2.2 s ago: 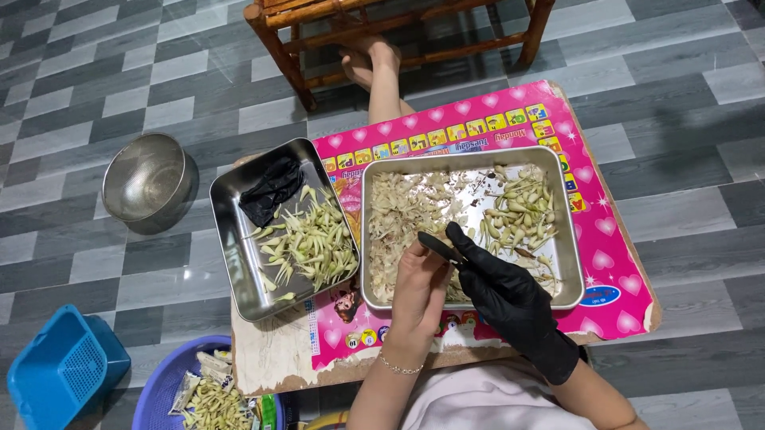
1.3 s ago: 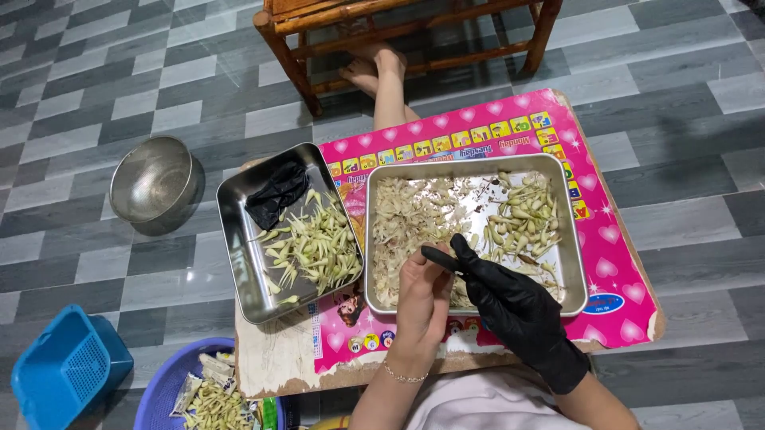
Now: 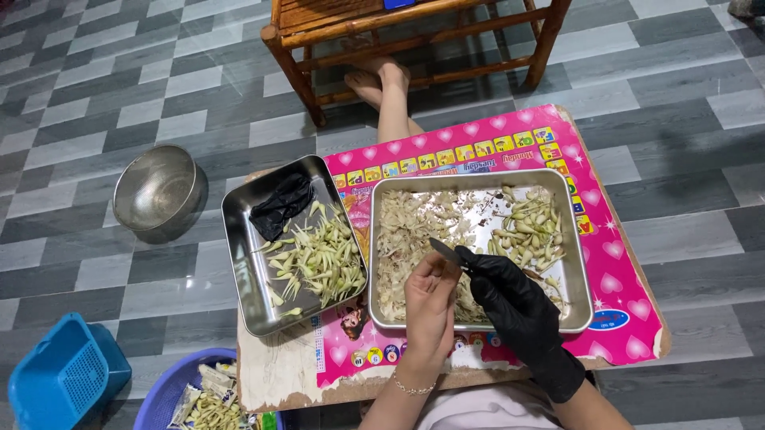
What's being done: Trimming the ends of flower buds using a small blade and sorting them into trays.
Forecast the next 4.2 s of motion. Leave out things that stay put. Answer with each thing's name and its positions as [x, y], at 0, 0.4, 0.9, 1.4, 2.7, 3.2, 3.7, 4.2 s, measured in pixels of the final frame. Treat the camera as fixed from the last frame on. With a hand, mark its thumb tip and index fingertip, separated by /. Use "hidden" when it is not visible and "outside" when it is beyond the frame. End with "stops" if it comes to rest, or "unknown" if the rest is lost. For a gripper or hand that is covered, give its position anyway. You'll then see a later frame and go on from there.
small knife with yellow handle: [467, 266] [490, 258] [458, 273] [515, 251] [605, 243] [605, 242] [570, 241] [485, 262]
pale green flower bud: [460, 268] [438, 254] [438, 268] [408, 268] hidden hidden hidden hidden
pale green flower bud: hidden hidden hidden hidden hidden hidden [483, 201] [459, 241]
left hand: [459, 274]/[449, 250] [433, 254]/[435, 251] [447, 255]/[451, 259] [410, 264]/[412, 261] [510, 197]/[508, 200] [498, 199]/[499, 199] [483, 207]/[484, 201] [453, 247]/[460, 240]
right hand: [480, 289]/[475, 266] [481, 267]/[466, 239] [475, 289]/[460, 268] [517, 247]/[510, 228] [649, 225]/[624, 256] [650, 225]/[625, 256] [598, 224]/[582, 235] [495, 265]/[475, 238]

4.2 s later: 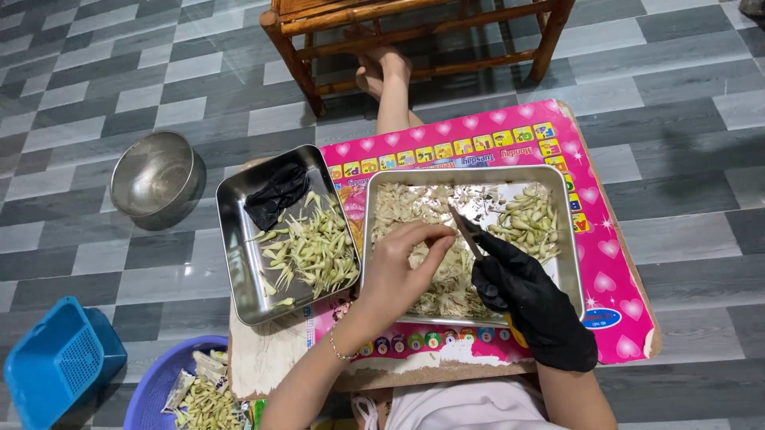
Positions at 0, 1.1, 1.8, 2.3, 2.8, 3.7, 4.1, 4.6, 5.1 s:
small knife with yellow handle: [480, 257] [475, 243] [470, 263] [470, 266] [461, 275] [459, 277] [460, 278] [460, 279] [473, 267]
pale green flower bud: [454, 235] [460, 268] [437, 245] [432, 247] [425, 246] [424, 248] [425, 249] [430, 251] [450, 254]
left hand: [448, 241]/[455, 234] [458, 270]/[460, 269] [443, 257]/[440, 241] [438, 250]/[432, 236] [425, 243]/[418, 235] [425, 246]/[421, 240] [426, 243]/[424, 242] [433, 242]/[442, 240] [450, 263]/[451, 248]
right hand: [491, 260]/[472, 233] [479, 260]/[475, 244] [476, 274]/[463, 248] [470, 271]/[449, 254] [468, 274]/[446, 260] [469, 284]/[445, 264] [473, 279]/[447, 262] [479, 274]/[451, 262] [483, 267]/[463, 254]

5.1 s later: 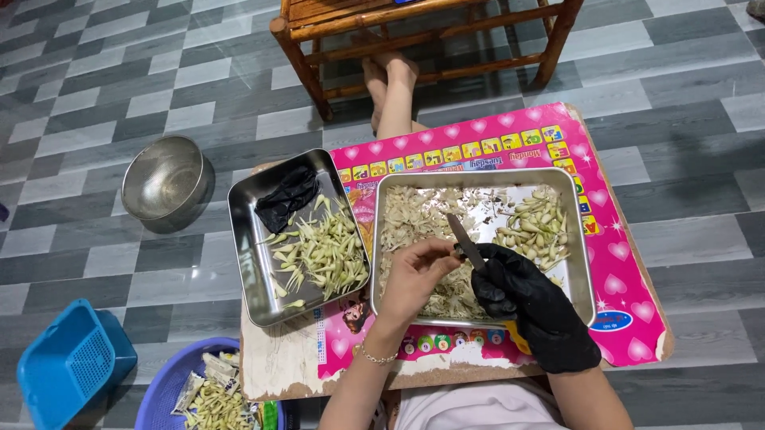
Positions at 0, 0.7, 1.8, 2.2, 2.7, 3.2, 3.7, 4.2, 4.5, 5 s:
small knife with yellow handle: [482, 266] [492, 256] [488, 240] [469, 262] [477, 264] [467, 257] [473, 249] [471, 265] stops
pale green flower bud: [459, 253] [455, 254] [459, 243] [456, 259] [460, 258] [460, 256] [466, 253] [450, 248] [444, 247] [440, 244]
left hand: [459, 262]/[460, 248] [450, 254]/[454, 248] [462, 256]/[471, 256] [456, 261]/[465, 268] [460, 257]/[468, 257] [458, 257]/[467, 258] [466, 260]/[469, 256] [454, 256]/[454, 245] [449, 250]/[447, 231] [450, 253]/[442, 244]
right hand: [492, 267]/[472, 254] [481, 283]/[471, 224] [500, 271]/[495, 237] [481, 281]/[465, 245] [485, 273]/[472, 251] [494, 275]/[475, 260] [491, 270]/[482, 251] [481, 269]/[469, 245] [482, 265]/[460, 250] [485, 277]/[466, 259]

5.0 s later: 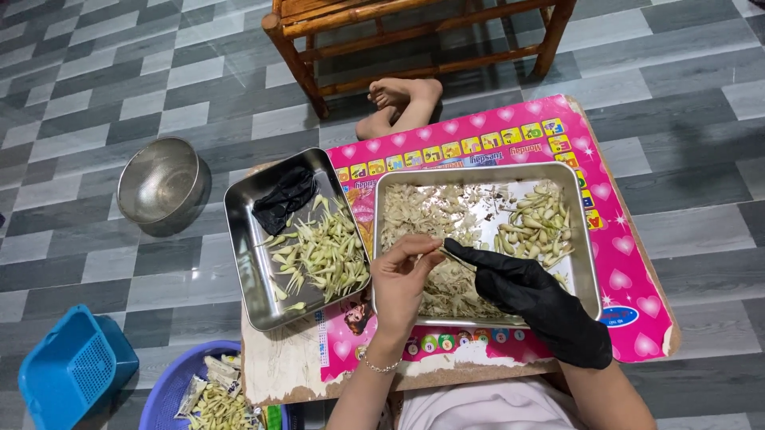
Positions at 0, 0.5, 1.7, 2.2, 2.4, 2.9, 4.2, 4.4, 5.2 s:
small knife with yellow handle: [475, 268] [475, 269] [480, 276] [478, 273] [479, 276] [482, 274] [510, 252] [526, 247] [554, 240]
pale green flower bud: [440, 244] [442, 248] [438, 255] [445, 257] [441, 257] [451, 261] [324, 242] hidden hidden
left hand: [450, 253]/[442, 244] [450, 255]/[442, 243] [450, 252]/[442, 228] [449, 255]/[457, 247] [450, 256]/[442, 226] [453, 260]/[431, 224] [325, 243]/[325, 237] [309, 241]/[309, 240] [467, 245]/[478, 226]
right hand: [487, 276]/[467, 258] [489, 273]/[468, 259] [485, 283]/[472, 246] [487, 292]/[470, 261] [484, 287]/[468, 252] [493, 281]/[471, 264] [515, 251]/[503, 229] [533, 248]/[522, 225] [559, 234]/[537, 211]

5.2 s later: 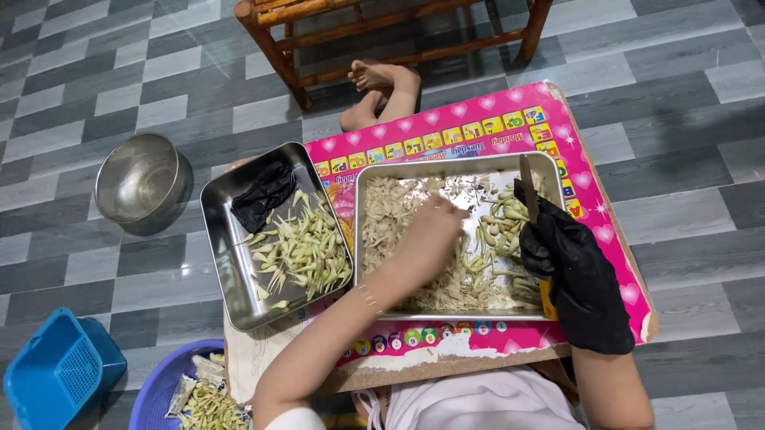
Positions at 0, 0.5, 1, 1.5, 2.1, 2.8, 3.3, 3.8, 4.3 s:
small knife with yellow handle: [535, 229] [533, 224] [490, 240] [456, 257] [456, 247] [464, 249] [463, 242] [470, 235] [461, 249]
pale green flower bud: hidden hidden [447, 235] [429, 239] [436, 243] [431, 238] [435, 239] [457, 247] [419, 239]
left hand: [450, 235]/[461, 216] [468, 229]/[466, 228] [439, 241]/[438, 236] [425, 245]/[417, 236] [430, 247]/[427, 239] [430, 250]/[429, 235] [439, 255]/[433, 236] [447, 258]/[456, 247] [417, 239]/[415, 230]
right hand: [540, 223]/[519, 200] [539, 222]/[519, 203] [487, 267]/[465, 219] [464, 274]/[440, 238] [464, 257]/[440, 233] [482, 249]/[457, 233] [476, 243]/[457, 224] [479, 232]/[465, 221] [474, 258]/[457, 236]

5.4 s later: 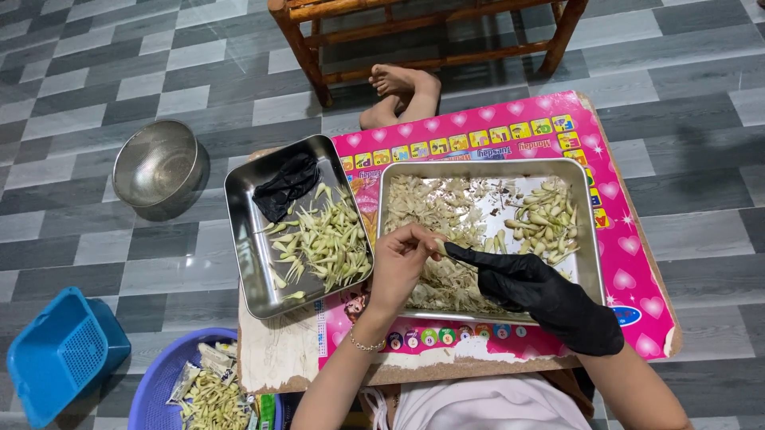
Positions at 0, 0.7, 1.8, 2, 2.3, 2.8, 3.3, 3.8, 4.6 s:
small knife with yellow handle: [477, 265] [480, 259] [474, 260] [481, 258] [471, 258] [480, 256] [484, 257] [480, 260] [516, 248]
pale green flower bud: [440, 247] [443, 244] [446, 247] [453, 248] [448, 250] [454, 249] [457, 250] [455, 249] [435, 269]
left hand: [437, 233]/[436, 250] [434, 235]/[441, 238] [447, 243]/[440, 251] [448, 242]/[443, 248] [449, 242]/[444, 249] [452, 246]/[446, 248] [451, 244]/[453, 242] [454, 251]/[455, 241] [429, 276]/[437, 258]
right hand: [486, 274]/[462, 260] [495, 262]/[468, 250] [494, 263]/[474, 248] [487, 273]/[464, 241] [482, 271]/[466, 249] [488, 267]/[471, 254] [497, 258]/[470, 249] [501, 263]/[472, 244] [521, 261]/[500, 232]

